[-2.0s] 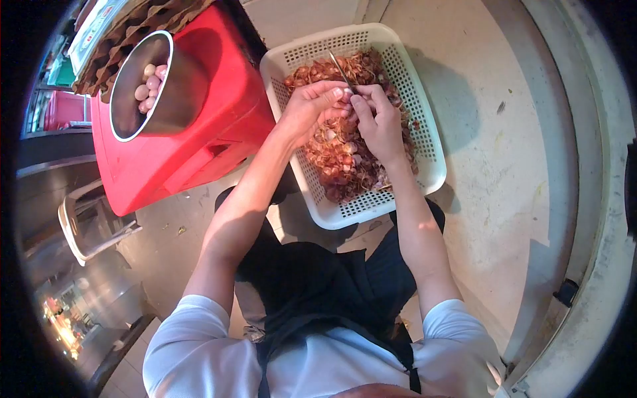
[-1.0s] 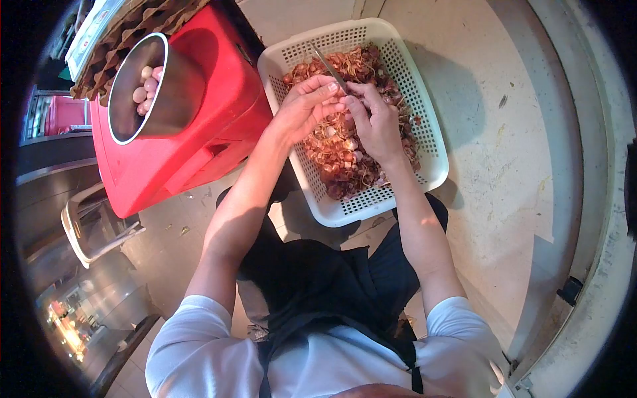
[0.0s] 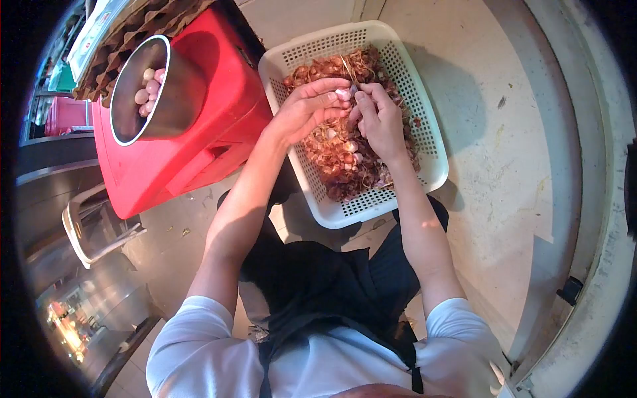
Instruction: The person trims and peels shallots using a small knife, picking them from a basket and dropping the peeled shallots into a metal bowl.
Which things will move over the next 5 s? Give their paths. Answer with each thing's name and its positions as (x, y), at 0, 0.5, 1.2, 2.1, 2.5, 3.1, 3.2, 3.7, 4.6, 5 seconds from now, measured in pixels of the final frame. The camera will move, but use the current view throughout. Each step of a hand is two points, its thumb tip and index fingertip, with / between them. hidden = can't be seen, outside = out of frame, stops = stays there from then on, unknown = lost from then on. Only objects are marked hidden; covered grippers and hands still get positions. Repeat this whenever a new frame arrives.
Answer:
small white-handled knife: (355, 88) (358, 87) (358, 86) (367, 85) (362, 88) (363, 92) (363, 92) (373, 90) (351, 90) (345, 93)
left hand: (333, 92)/(347, 83) (336, 92)/(343, 84) (339, 95)/(345, 85) (341, 99)/(346, 86) (341, 96)/(343, 84) (337, 89)/(341, 89) (336, 87)/(340, 86) (346, 99)/(351, 86) (343, 94)/(343, 86) (341, 93)/(344, 86)
right hand: (358, 96)/(353, 93) (360, 95)/(354, 94) (363, 93)/(355, 94) (375, 87)/(366, 89) (366, 95)/(364, 86) (348, 102)/(351, 101) (349, 102)/(350, 102) (356, 98)/(360, 99) (354, 99)/(357, 85) (349, 102)/(354, 87)

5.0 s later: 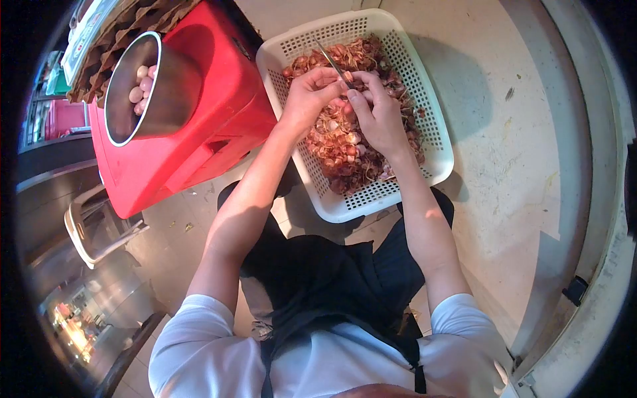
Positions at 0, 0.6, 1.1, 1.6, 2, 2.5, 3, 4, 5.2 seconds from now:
small white-handled knife: (346, 83) (352, 81) (373, 76) (348, 83) (354, 79) (349, 83) (353, 80) (357, 79) (374, 76)
small pink shallot: (346, 78) (343, 85) (341, 85) (342, 82) (348, 82) (343, 81) (347, 82) (343, 83) (332, 88)
right hand: (351, 93)/(355, 77) (357, 87)/(357, 81) (373, 82)/(370, 76) (352, 93)/(352, 77) (358, 88)/(358, 80) (355, 92)/(356, 76) (359, 89)/(358, 80) (360, 88)/(362, 77) (376, 80)/(375, 72)

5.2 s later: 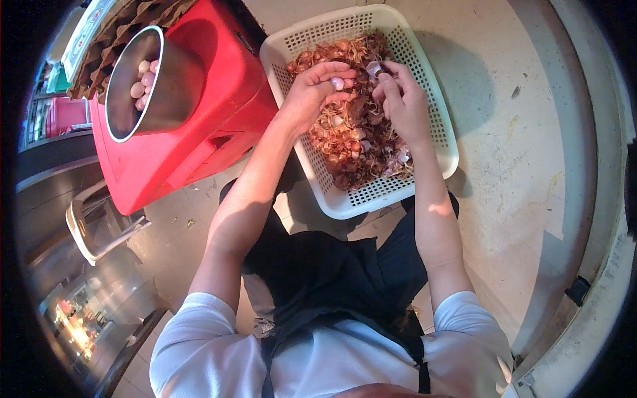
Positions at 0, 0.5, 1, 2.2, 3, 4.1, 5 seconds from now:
small white-handled knife: (380, 72) (397, 78) (416, 72) hidden hidden (388, 70) (360, 72)
small reddish shallot: hidden hidden hidden hidden hidden (348, 105) (353, 81)
left hand: (342, 80)/(347, 66) (132, 99)/(134, 79) (298, 143)/(313, 124) (369, 120)/(372, 114) (360, 117)/(360, 109) (364, 97)/(365, 93) (351, 81)/(351, 71)
right hand: (383, 76)/(381, 68) (398, 82)/(395, 73) (416, 67)/(408, 76) (407, 71)/(403, 72) (394, 73)/(393, 71) (386, 75)/(382, 75) (368, 85)/(363, 77)

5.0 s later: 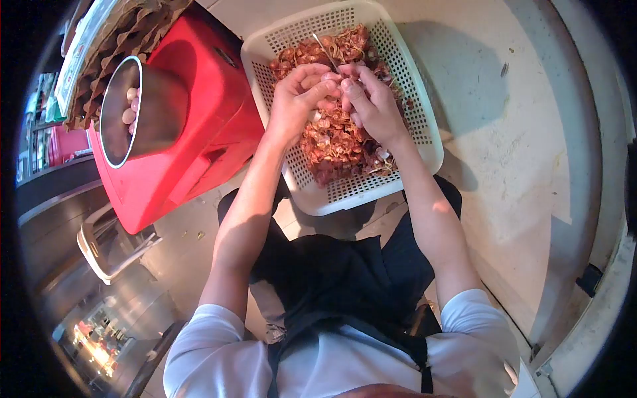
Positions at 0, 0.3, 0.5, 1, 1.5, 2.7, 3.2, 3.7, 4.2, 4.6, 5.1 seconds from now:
small white-handled knife: (336, 71) (331, 77) (328, 78) (327, 77) (338, 75) (332, 75) (331, 74) (343, 71) (344, 71) (332, 82) (331, 83)
right hand: (345, 83)/(341, 75) (338, 89)/(338, 74) (337, 92)/(336, 75) (336, 89)/(333, 76) (344, 83)/(340, 80) (340, 91)/(339, 76) (339, 89)/(340, 77) (350, 81)/(346, 84) (350, 80)/(346, 83) (339, 94)/(338, 76) (338, 95)/(338, 78)

